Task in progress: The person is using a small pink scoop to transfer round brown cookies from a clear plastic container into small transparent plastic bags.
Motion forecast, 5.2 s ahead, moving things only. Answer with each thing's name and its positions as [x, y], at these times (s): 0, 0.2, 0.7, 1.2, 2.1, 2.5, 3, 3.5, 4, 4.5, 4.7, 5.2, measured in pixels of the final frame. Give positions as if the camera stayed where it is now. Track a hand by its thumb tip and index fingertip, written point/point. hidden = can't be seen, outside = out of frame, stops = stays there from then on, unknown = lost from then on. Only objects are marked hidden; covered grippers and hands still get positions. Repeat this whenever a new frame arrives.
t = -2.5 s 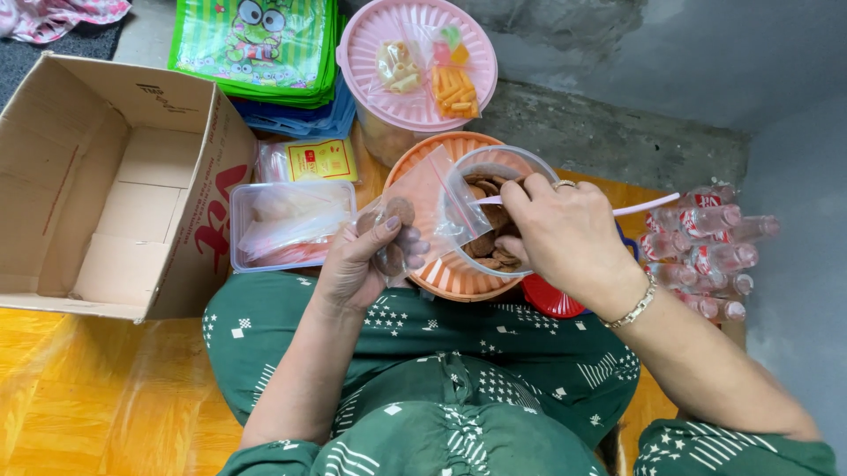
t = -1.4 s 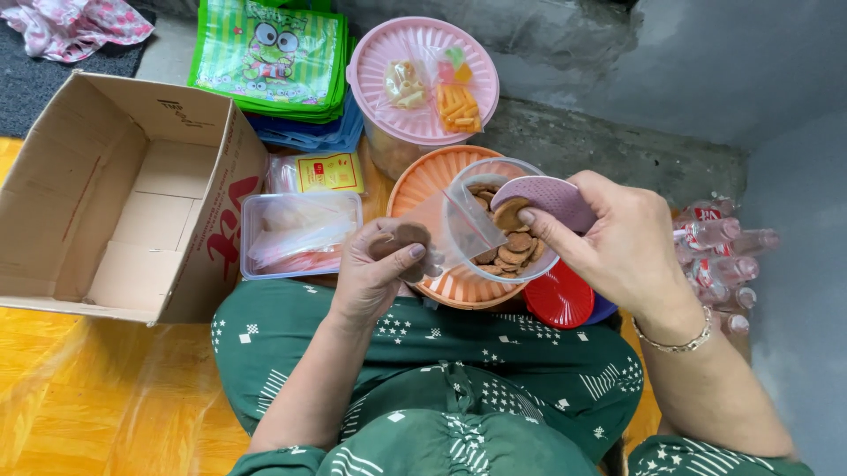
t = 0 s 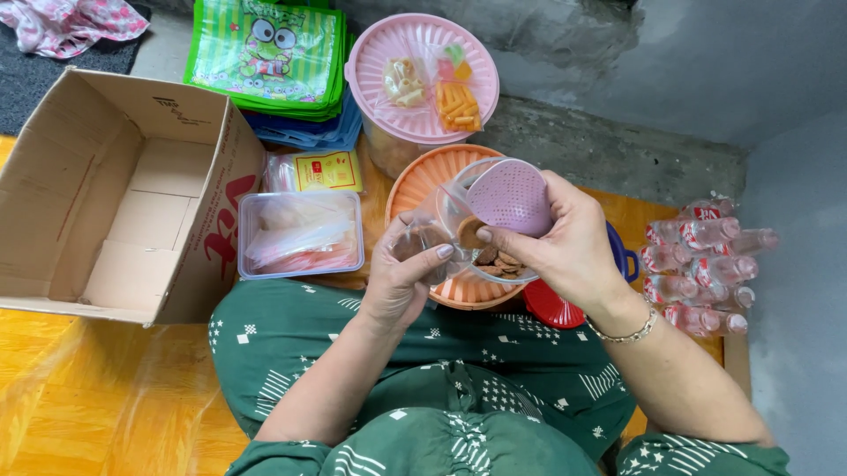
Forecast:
small pink scoop: [516, 201] [515, 204] [513, 234] [515, 222] [535, 195] [562, 201] [570, 193] [555, 186] [543, 216] [559, 174] [568, 195] [549, 199]
small clear zip bag: [434, 227] [435, 232] [447, 235] [451, 237] [459, 224] [477, 223] [480, 214] [473, 221] [477, 234] [413, 215] [407, 226] [414, 238]
round brown cookie: [472, 234] [471, 237] [477, 243] [482, 250] hidden hidden hidden hidden hidden hidden hidden hidden
left hand: [453, 249]/[433, 219] [460, 252]/[432, 216] [471, 250]/[445, 221] [477, 239]/[453, 219] [476, 226]/[449, 186] [440, 205]/[436, 190] [470, 250]/[448, 197] [461, 246]/[445, 204] [504, 296]/[440, 179] [430, 234]/[418, 177] [434, 246]/[422, 194] [444, 273]/[414, 218]
right hand: [481, 232]/[501, 194] [476, 235]/[493, 199] [488, 249]/[492, 228] [495, 241]/[499, 218] [511, 220]/[525, 189] [523, 206]/[529, 204] [539, 192]/[541, 195] [519, 183]/[521, 189] [517, 216]/[515, 213] [543, 170]/[539, 169] [536, 196]/[537, 191] [474, 220]/[512, 193]

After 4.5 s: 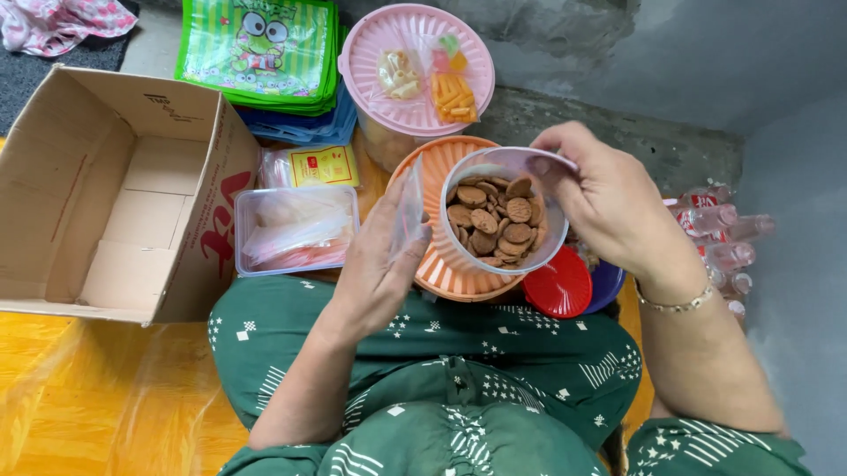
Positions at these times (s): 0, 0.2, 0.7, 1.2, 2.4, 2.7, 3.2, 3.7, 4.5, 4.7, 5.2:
small pink scoop: [553, 167] [563, 187] [544, 191] [543, 197] [563, 223] [586, 222] [600, 228] [572, 245] [572, 224] [550, 259] [585, 234]
small clear zip bag: [408, 212] [402, 222] [409, 234] [423, 242] [457, 243] [473, 243] [477, 251] [484, 249] [488, 256] [485, 248] [501, 272]
round brown cookie: hidden hidden hidden hidden [510, 237] [537, 229] [549, 234] [516, 244] hidden hidden hidden
left hand: [425, 230]/[412, 173] [430, 241]/[416, 189] [440, 269]/[409, 214] [452, 285]/[419, 212] [498, 257]/[423, 240] [512, 277]/[433, 249] [487, 263]/[444, 242] [482, 248]/[457, 228] [509, 263]/[454, 257] [504, 264]/[454, 260] [486, 307]/[510, 281]
right hand: [537, 162]/[534, 162] [531, 189]/[532, 184] [469, 214]/[507, 186] [465, 200]/[496, 174] [530, 229]/[539, 212] [556, 224]/[571, 216] [567, 228]/[584, 227] [531, 246]/[573, 233] [515, 268]/[553, 195] [501, 286]/[531, 218] [537, 244]/[565, 208]

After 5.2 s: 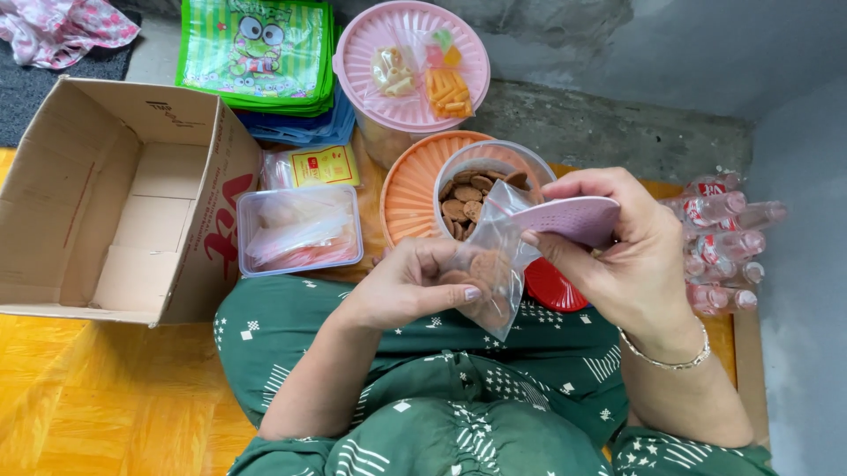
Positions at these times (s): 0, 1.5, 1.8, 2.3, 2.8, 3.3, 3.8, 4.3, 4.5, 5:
small pink scoop: [572, 221] [579, 257] [568, 265] [567, 277] [556, 284] [547, 282] [546, 285] [549, 284] [560, 276] [560, 281]
small clear zip bag: [490, 262] [479, 211] [487, 212] [497, 227] [494, 230] [488, 233] [478, 240] [484, 243] [494, 245] [490, 255]
left hand: [475, 297]/[501, 272] [495, 274]/[494, 235] [505, 272]/[498, 235] [500, 286]/[506, 225] [502, 272]/[498, 235] [495, 271]/[495, 230] [511, 275]/[499, 227] [494, 270]/[499, 252] [502, 273]/[515, 260] [512, 268]/[516, 245]
right hand: [525, 233]/[551, 195] [527, 270]/[545, 220] [516, 281]/[537, 231] [524, 280]/[533, 252] [512, 287]/[524, 264] [507, 282]/[514, 264] [502, 289]/[516, 256] [501, 288]/[524, 244] [513, 277]/[537, 238] [509, 282]/[538, 238]

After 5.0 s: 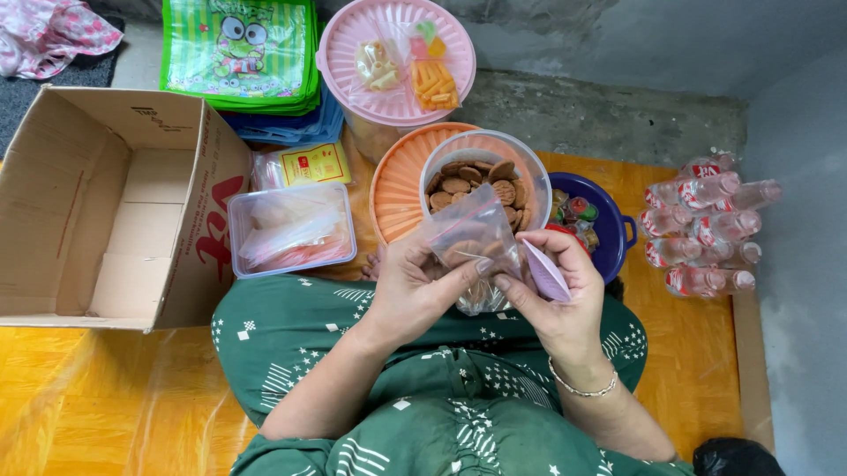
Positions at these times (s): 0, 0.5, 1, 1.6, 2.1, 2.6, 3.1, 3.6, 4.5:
small pink scoop: [545, 271] [545, 273] [558, 268] [555, 270] [567, 266] [582, 267] [577, 275] [565, 276] [549, 246]
small clear zip bag: [474, 247] [481, 261] [482, 259] [484, 269] [487, 284] [483, 294] [485, 309] [487, 295] [481, 269]
left hand: [495, 260]/[498, 236] [492, 276]/[491, 244] [489, 280]/[486, 214] [483, 267]/[484, 253] [490, 288]/[495, 245] [499, 305]/[501, 268] [488, 275]/[504, 279] [492, 268]/[492, 287] [475, 248]/[478, 261]
right hand: [495, 274]/[522, 229] [489, 282]/[524, 219] [512, 285]/[538, 226] [511, 284]/[527, 236] [509, 275]/[529, 238] [526, 268]/[539, 236] [521, 271]/[534, 247] [513, 278]/[520, 249] [511, 250]/[516, 207]

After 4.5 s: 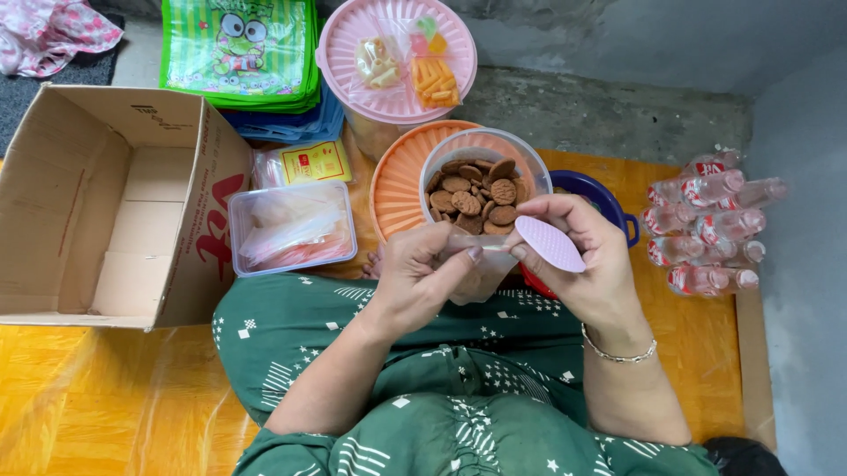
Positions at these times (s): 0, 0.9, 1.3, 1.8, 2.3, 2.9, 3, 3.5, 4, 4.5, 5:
small pink scoop: [549, 245] [548, 216] [570, 225] [558, 222] [545, 223] [589, 224] [587, 222] [543, 238] [543, 241] [551, 235] [514, 220]
small clear zip bag: [480, 267] [478, 257] [478, 260] [478, 260] [475, 255] [495, 252] [496, 254] [492, 266] [484, 273] [496, 291] [487, 284]
left hand: [475, 247]/[477, 260] [471, 237]/[463, 242] [482, 245]/[478, 219] [483, 243]/[482, 236] [473, 242]/[478, 243] [476, 241]/[483, 237] [479, 239]/[484, 234] [488, 249]/[490, 260] [501, 270]/[495, 255] [496, 279]/[497, 270] [492, 252]/[487, 260]
right hand: [511, 248]/[516, 205] [490, 244]/[506, 178] [502, 237]/[519, 184] [499, 246]/[512, 195] [485, 258]/[499, 187] [526, 242]/[538, 196] [522, 242]/[536, 189] [504, 256]/[504, 212] [500, 258]/[496, 222] [492, 251]/[494, 215] [479, 226]/[484, 167]

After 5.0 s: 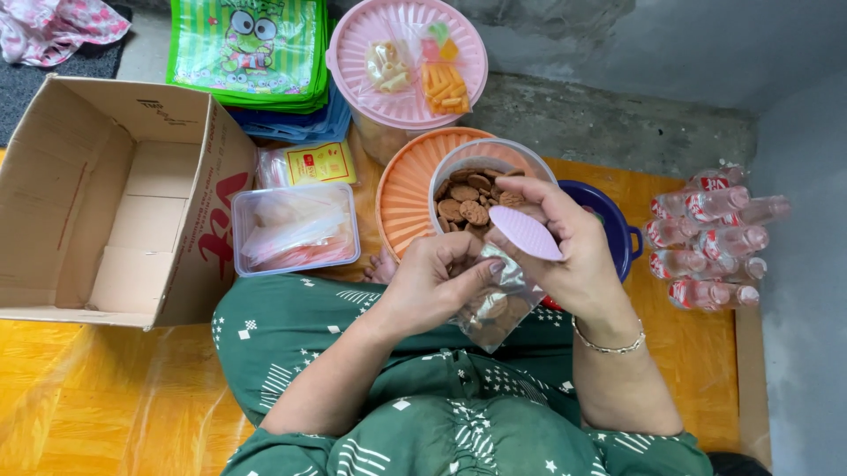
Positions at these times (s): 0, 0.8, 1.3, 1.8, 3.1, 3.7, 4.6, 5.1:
small pink scoop: [527, 234] [564, 249] [651, 218] [636, 259] [584, 249] [742, 190] [555, 180] [556, 189]
small clear zip bag: [496, 297] [485, 280] [419, 268] [403, 271] [367, 109] [403, 76] [407, 91] [407, 91]
red round lid: [551, 300] [551, 300] [551, 300] [551, 300] [551, 267] [653, 151] [455, 138] [502, 164]
left hand: [502, 265]/[496, 273] [473, 249]/[469, 263] [399, 230]/[397, 246] [389, 213]/[394, 238] [309, 73]/[320, 93] [393, 83]/[369, 76] [452, 166]/[444, 162] [447, 174]/[451, 159]
right hand: [490, 239]/[499, 180] [520, 257]/[525, 199] [611, 208]/[609, 196] [592, 241]/[615, 246] [572, 256]/[574, 248] [715, 184]/[728, 187] [542, 166]/[530, 151] [531, 173]/[535, 161]

